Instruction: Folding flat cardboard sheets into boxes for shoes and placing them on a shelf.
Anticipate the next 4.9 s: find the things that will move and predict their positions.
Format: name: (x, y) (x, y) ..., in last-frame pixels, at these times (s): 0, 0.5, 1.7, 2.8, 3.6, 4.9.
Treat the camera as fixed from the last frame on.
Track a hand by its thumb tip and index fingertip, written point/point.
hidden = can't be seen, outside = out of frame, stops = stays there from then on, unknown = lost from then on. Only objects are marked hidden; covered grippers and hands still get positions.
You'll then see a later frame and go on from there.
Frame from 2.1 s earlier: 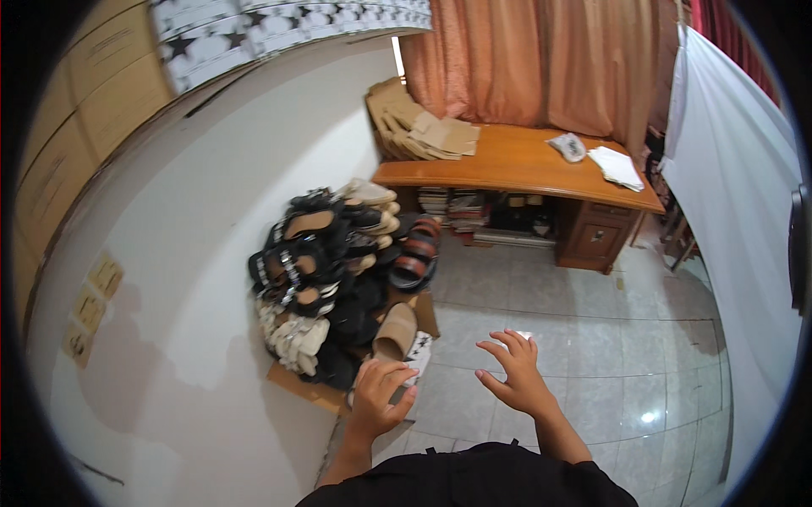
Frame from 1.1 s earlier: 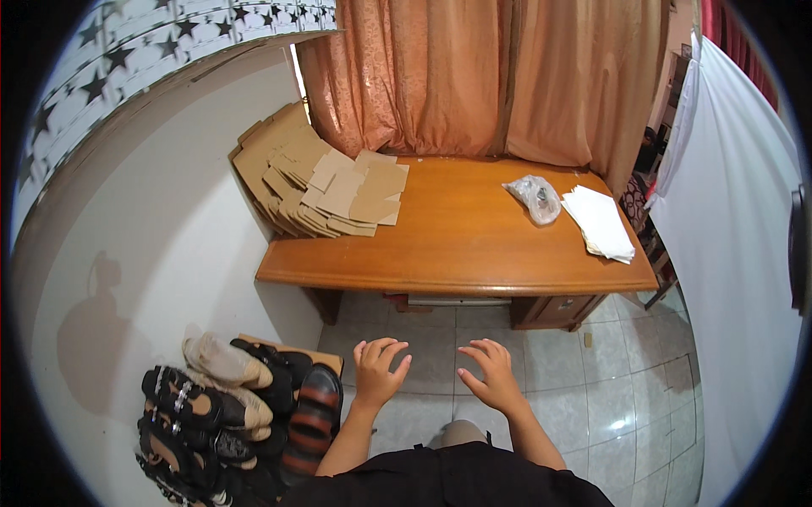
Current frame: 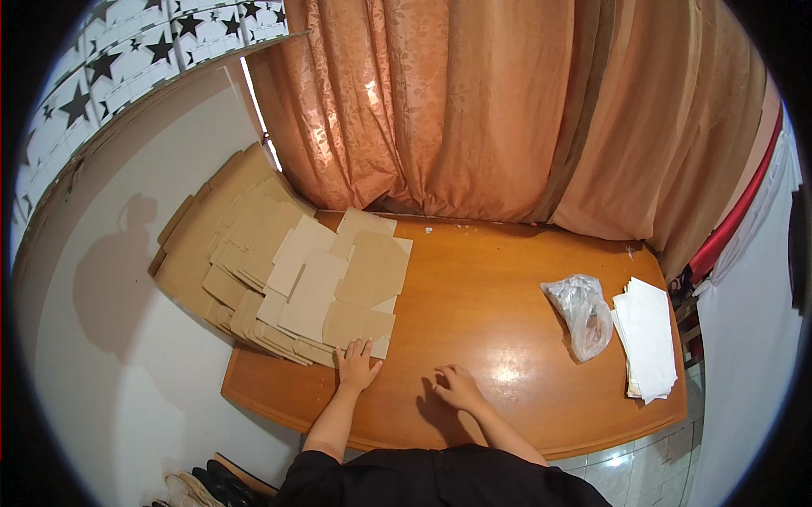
brown cardboard shoe box: (354, 292) (356, 287) (394, 351) (413, 400) (430, 410) (513, 376)
left hand: (380, 363)/(370, 339) (384, 353)/(381, 345) (263, 342)/(266, 335) (316, 380)/(334, 373) (360, 376)/(370, 383) (471, 380)/(462, 355)
right hand: (435, 387)/(438, 369) (421, 391)/(424, 371) (519, 330)/(514, 318) (463, 378)/(448, 381) (508, 390)/(487, 408) (566, 359)/(569, 343)

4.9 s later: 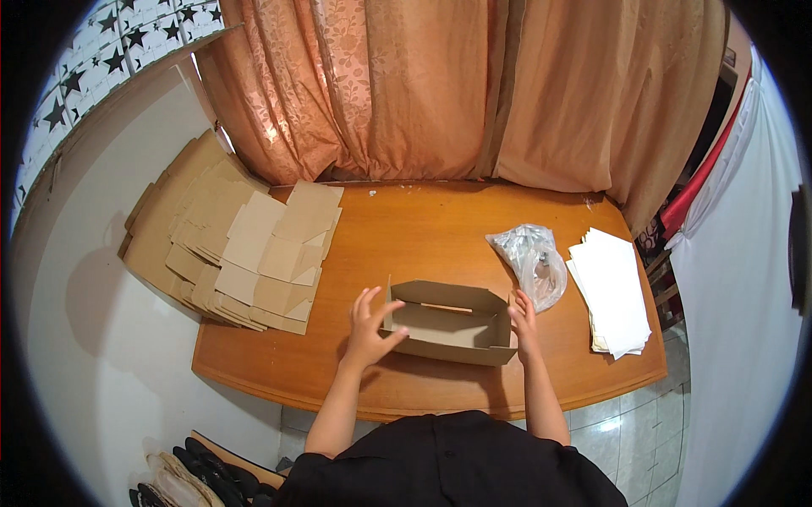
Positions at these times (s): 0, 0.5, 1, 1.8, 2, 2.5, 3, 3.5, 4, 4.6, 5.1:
brown cardboard shoe box: (449, 324) (450, 324) (448, 323) (445, 325) (446, 326) (445, 328) (444, 331) (448, 310) (469, 323) (478, 317) (486, 312)
left hand: (404, 328)/(394, 304) (392, 317)/(378, 296) (403, 329)/(410, 319) (419, 338)/(414, 325) (419, 339)/(415, 324) (405, 312)/(393, 288) (403, 304)/(385, 300) (379, 314)/(378, 301) (404, 343)/(405, 333) (425, 360)/(423, 361) (504, 345)/(505, 336)
right hand: (512, 307)/(517, 293) (520, 317)/(525, 293) (483, 313)/(491, 288) (476, 329)/(498, 290) (479, 328)/(506, 287) (483, 319)/(493, 304) (500, 311)/(508, 309) (521, 321)/(523, 313) (519, 356)/(528, 341) (507, 372)/(511, 363) (605, 357)/(608, 349)

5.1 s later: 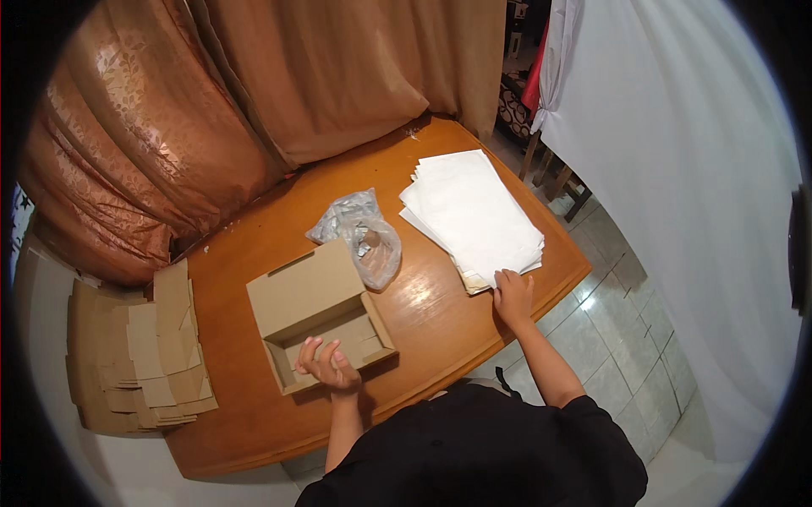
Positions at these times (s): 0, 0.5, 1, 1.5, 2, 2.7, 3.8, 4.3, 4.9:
white tissue paper sheet: (476, 215) (475, 217) (477, 213) (476, 216) (477, 221) (475, 223) (479, 215) (494, 234) (282, 300)
left hand: (337, 354)/(336, 344) (475, 297)/(475, 280) (473, 266)/(471, 265) (480, 270)/(470, 271) (479, 265)/(472, 255) (462, 293)/(466, 289) (486, 261)/(484, 257) (435, 247)/(433, 246) (156, 322)/(153, 316)
right hand: (496, 289)/(496, 280) (493, 291)/(493, 288) (503, 295)/(506, 287) (499, 295)/(515, 258) (494, 294)/(496, 270) (487, 306)/(490, 269) (487, 298)/(495, 257) (496, 247)/(526, 212) (365, 321)/(363, 322)

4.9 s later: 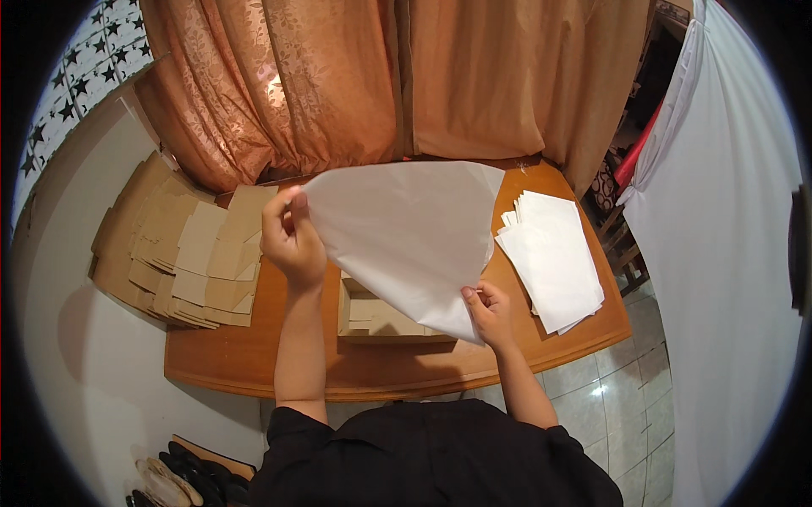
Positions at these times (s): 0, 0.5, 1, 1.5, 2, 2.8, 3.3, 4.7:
brown cardboard shoe box: (384, 319) (384, 319) (384, 319) (384, 319) (384, 319) (384, 319) (384, 319) (393, 286)
white tissue paper sheet: (409, 241) (394, 292) (403, 302) (402, 299) (402, 316) stops
small silica gel packet: hidden hidden hidden hidden hidden hidden (411, 287) (403, 311)
left hand: (301, 196)/(296, 191) (340, 198)/(340, 200) (360, 236)/(354, 237) (413, 322)/(432, 311) (410, 325)/(426, 319) (392, 339)/(392, 337) (379, 340)/(376, 336) (365, 325)/(356, 309)
right hand: (466, 289)/(461, 291) (448, 308)/(450, 313) (445, 318)/(453, 324) (451, 310)/(460, 309) (472, 303)/(477, 297) (463, 255)/(463, 254) (418, 285)/(414, 284) (468, 246)/(486, 243)

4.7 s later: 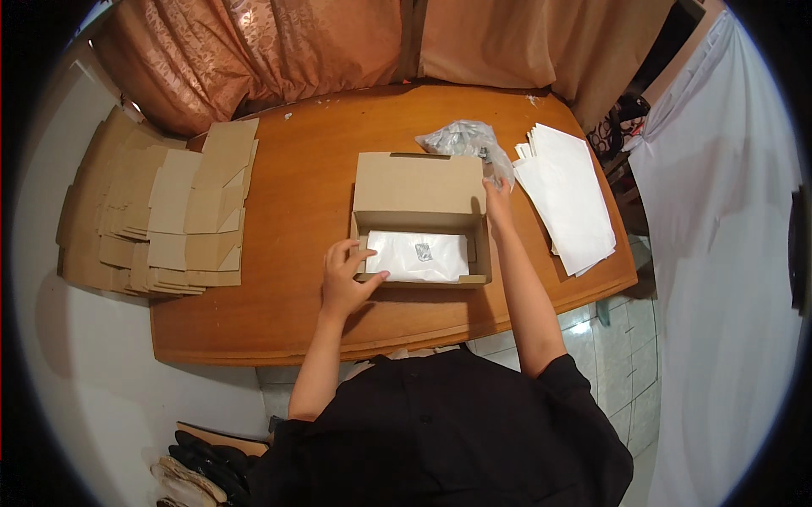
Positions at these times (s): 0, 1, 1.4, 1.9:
brown cardboard shoe box: (420, 224) (417, 259) (418, 255) (419, 252)
left hand: (381, 271)/(369, 253) (385, 280)/(340, 260) (395, 278)/(369, 274) (394, 274)/(367, 258)
right hand: (486, 178)/(501, 174) (456, 288)/(481, 261) stops

